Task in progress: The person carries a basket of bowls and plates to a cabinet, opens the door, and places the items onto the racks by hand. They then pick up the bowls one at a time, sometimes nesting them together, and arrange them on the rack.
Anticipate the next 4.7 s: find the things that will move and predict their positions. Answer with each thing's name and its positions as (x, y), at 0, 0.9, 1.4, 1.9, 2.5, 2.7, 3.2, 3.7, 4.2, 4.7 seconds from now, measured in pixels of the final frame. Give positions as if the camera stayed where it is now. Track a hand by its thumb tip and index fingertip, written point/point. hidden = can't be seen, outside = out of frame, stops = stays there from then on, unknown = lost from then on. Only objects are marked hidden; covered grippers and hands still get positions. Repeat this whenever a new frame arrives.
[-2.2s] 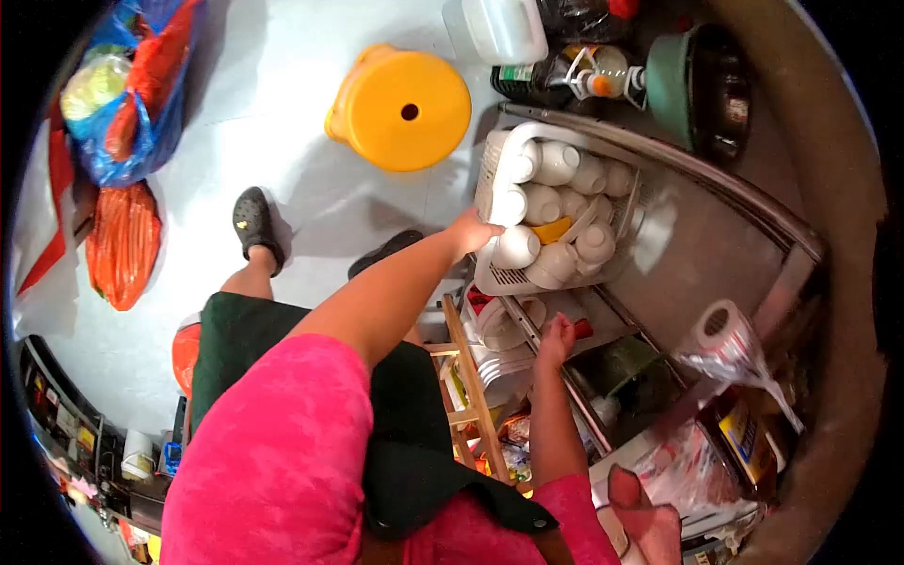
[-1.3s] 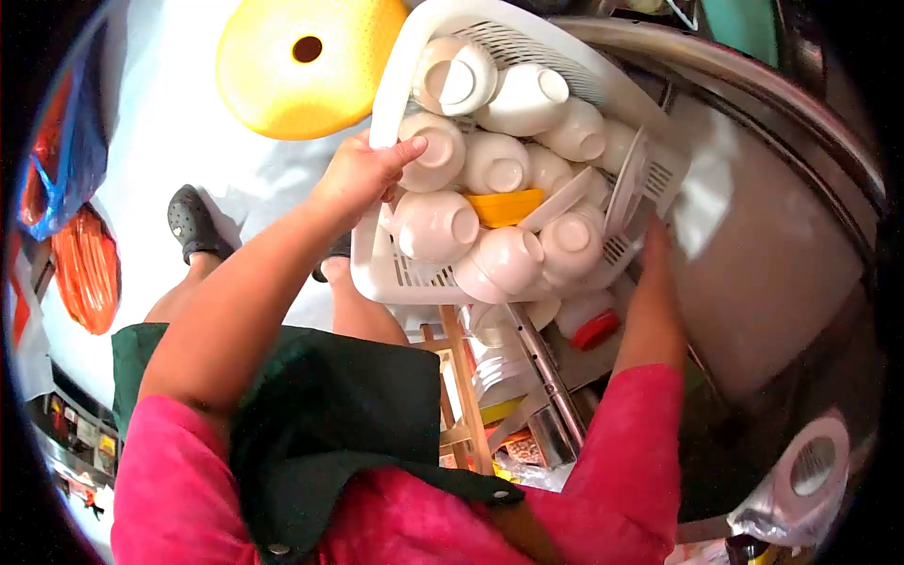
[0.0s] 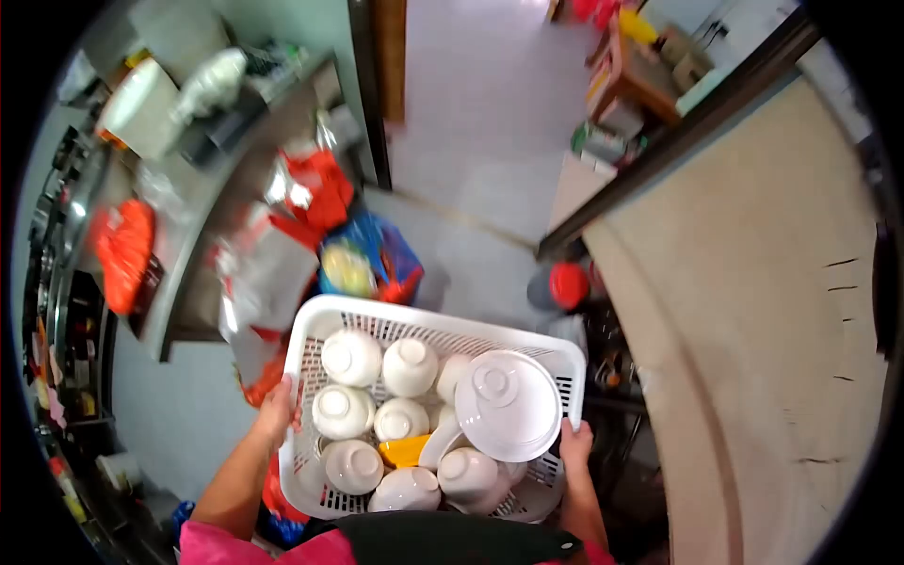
white plastic basket: (431, 417) (521, 127) (551, 57) (571, 12) outside outside outside outside stops
left hand: (290, 378)/(301, 398) (390, 74)/(390, 92) (478, 6)/(476, 10) outside outside outside outside outside stops
right hand: (565, 421)/(569, 423) (639, 148)/(641, 159) (636, 95)/(638, 104) (636, 34)/(637, 39) (620, 7)/(619, 12) (624, 5)/(624, 9) outside stops

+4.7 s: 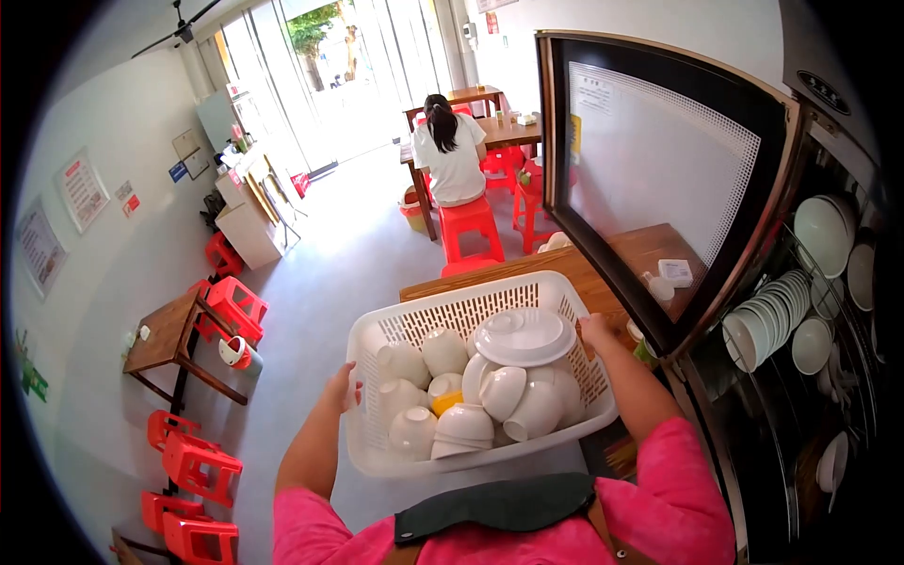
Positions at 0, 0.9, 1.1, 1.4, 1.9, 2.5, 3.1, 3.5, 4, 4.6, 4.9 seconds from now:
white plastic basket: (477, 377) (485, 351) stops
large white round lid: (524, 336) (524, 336) (524, 336) (524, 336) (524, 336) (551, 306) (602, 309) (646, 497) (653, 425) hidden hidden
dark glass cabinet door with yellow handle: (664, 475) (653, 472) (660, 487) (620, 520) (535, 474) (587, 430) stops
white ceramic bowl: hidden hidden hidden hidden hidden hidden hidden hidden (538, 363) (505, 348) (517, 328)
left hand: (353, 362)/(357, 374) (357, 394)/(367, 394) (391, 480)/(398, 488) (436, 558)/(437, 558) (453, 511)/(456, 496) (551, 306)/(547, 300) (552, 256)/(553, 236) (530, 383)/(536, 355) (517, 382)/(517, 357) (524, 358)/(499, 330) (501, 314)/(506, 308)
right hand: (579, 317)/(584, 321) (718, 527)/(726, 526) (708, 525)/(722, 532) outside (618, 564)/outside (664, 457)/(666, 452) (658, 446)/(660, 406) (654, 525)/(655, 517) (637, 437)/(650, 437) (644, 430)/(658, 426) (644, 426)/(638, 415)

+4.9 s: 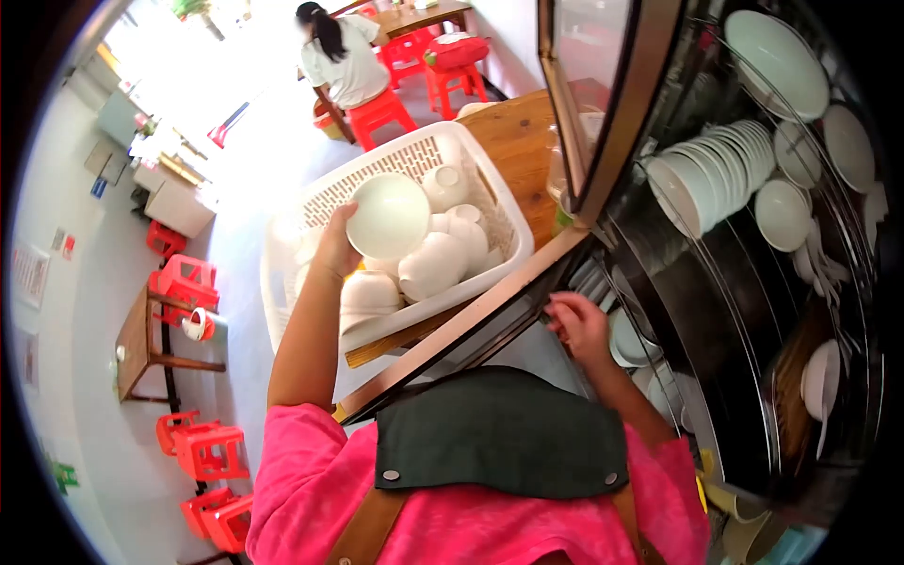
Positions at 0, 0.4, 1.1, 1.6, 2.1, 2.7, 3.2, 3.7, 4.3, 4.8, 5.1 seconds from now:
white ceramic bowl: (388, 216) (588, 291) (769, 220) (771, 229) (771, 229) (771, 229) (771, 229) (771, 229) (771, 229) hidden hidden
white ceramic bowl: (431, 266) (431, 266) (426, 260) (417, 249) (415, 248) (513, 248) (581, 289) (793, 267) (771, 239) stops
white ceramic bowl: hidden hidden hidden (423, 259) (419, 261) (478, 243) (526, 278) (562, 277) (619, 272) (634, 305) (629, 305)
left hand: (355, 207)/(370, 197) (468, 304)/(487, 247) (410, 297)/(440, 243) (403, 266)/(422, 226) (397, 274)/(417, 223) (466, 236)/(471, 204) (519, 272)/(524, 238) (550, 276)/(551, 230) (614, 299)/(608, 222) (629, 368)/(632, 279) (626, 365)/(628, 282)
right hand: (561, 309)/(553, 295) (622, 295)/(634, 267) (788, 216)/(812, 208) (491, 270)/(494, 264) (475, 230)/(452, 262) (535, 247)/(534, 229) (617, 277)/(613, 260) (819, 283)/(833, 263) (716, 270)/(725, 253) (661, 293)/(664, 279) (656, 291)/(658, 276)

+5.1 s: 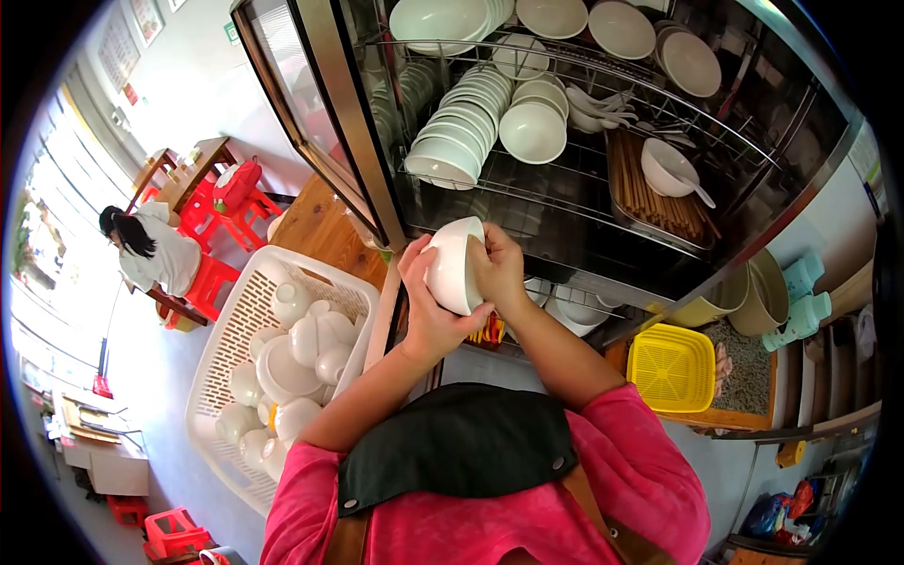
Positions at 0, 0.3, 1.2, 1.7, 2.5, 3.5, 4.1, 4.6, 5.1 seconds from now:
white ceramic bowl: (455, 266) (452, 266) (451, 264) (452, 267) (452, 266) (436, 261) (440, 265) (459, 272) (465, 274)
left hand: (489, 303)/(429, 250) (484, 303)/(427, 252) (484, 304)/(426, 251) (487, 306)/(429, 253) (488, 305)/(429, 253) (466, 298)/(409, 252) (468, 304)/(414, 253) (490, 311)/(434, 256) (494, 316)/(440, 259)
right hand: (470, 241)/(464, 231) (467, 242)/(461, 231) (465, 239)/(460, 229) (467, 240)/(460, 230) (466, 239)/(458, 229) (481, 259)/(469, 235) (502, 257)/(499, 237) (472, 250)/(467, 237) unknown

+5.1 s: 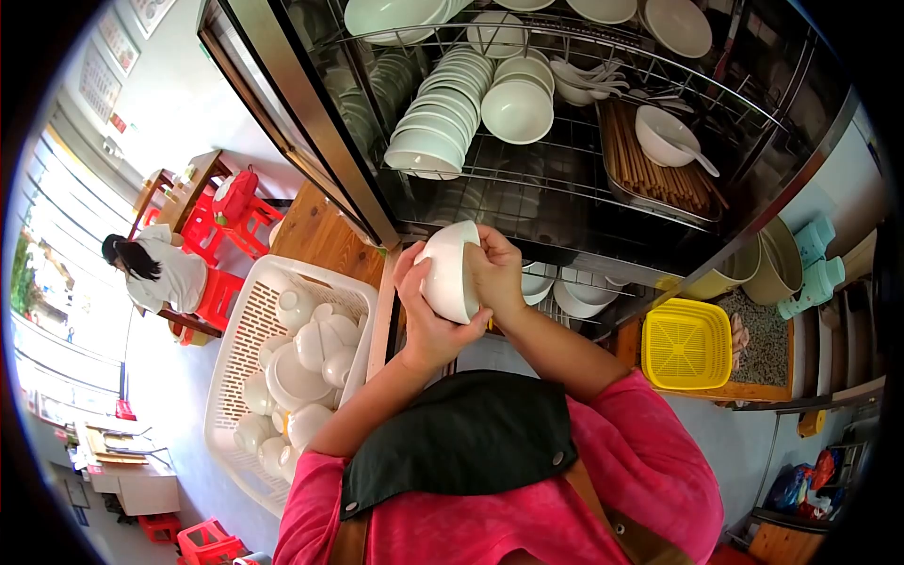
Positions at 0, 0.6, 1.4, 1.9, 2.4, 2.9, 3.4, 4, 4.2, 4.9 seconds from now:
white ceramic bowl: (451, 271) (450, 275) (446, 270) (438, 262) (530, 105) (519, 127) (494, 135) (494, 135) (494, 135) hidden
white ceramic bowl: hidden hidden hidden (313, 347) (313, 347) (310, 349) (317, 312) (513, 147) (497, 144) (497, 144)
white ceramic bowl: hidden hidden hidden hidden hidden (333, 337) (332, 336) (331, 335) (295, 336) (509, 142)
left hand: (488, 311)/(422, 259) (489, 313)/(425, 262) (478, 306)/(426, 260) (459, 294)/(398, 246) (244, 283)/(227, 261) (325, 342)/(301, 325) (271, 324)/(293, 284) (341, 344)/(310, 325) (313, 341)/(280, 316) (340, 328)/(328, 299)

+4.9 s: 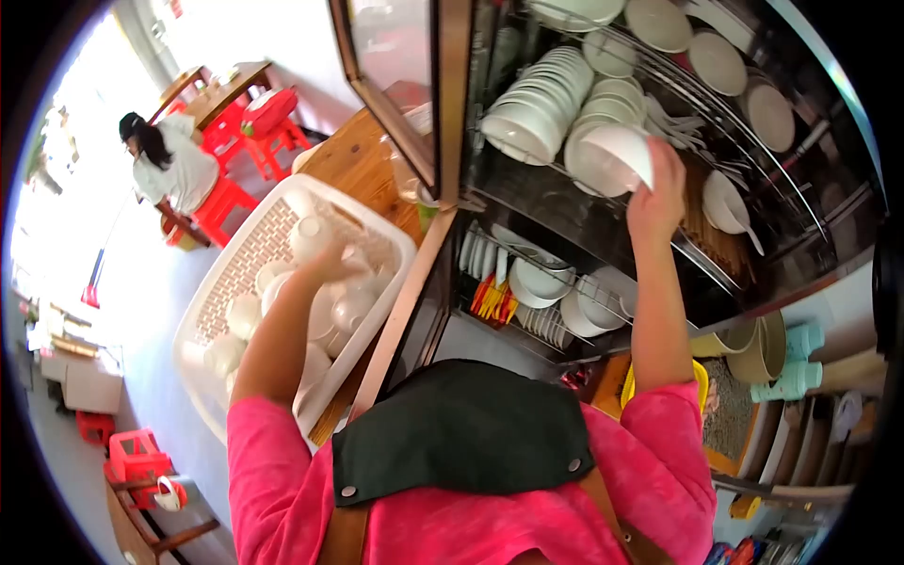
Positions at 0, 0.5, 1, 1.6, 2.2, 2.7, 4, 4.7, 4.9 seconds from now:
white ceramic bowl: (619, 157) (598, 162) (594, 151) (594, 151) (594, 151) (594, 151) hidden hidden hidden
white ceramic bowl: (350, 268) (356, 263) (329, 263) (508, 219) (601, 160) stops
small white ceramic cup: hidden hidden (359, 270) (359, 270) (359, 270) (342, 262) (609, 313) (628, 304) (612, 310)
white ceramic bowl: hidden hidden hidden hidden hidden (306, 362) hidden (303, 364) (275, 345)
left hand: (360, 272)/(354, 239) (359, 280)/(345, 257) (321, 245)/(304, 255) (350, 279)/(347, 245) (360, 311)/(336, 295) (337, 262)/(321, 256) (349, 303)/(339, 281) (284, 388)/(297, 342) (262, 373)/(262, 326)
right hand: (649, 174)/(650, 138) (626, 159)/(642, 133) (420, 284)/(414, 287) (527, 240)/(534, 208) (631, 161)/(631, 125) (559, 261)/(561, 235) (598, 331)/(611, 319) (633, 316)/(644, 303) (549, 316)/(545, 298)

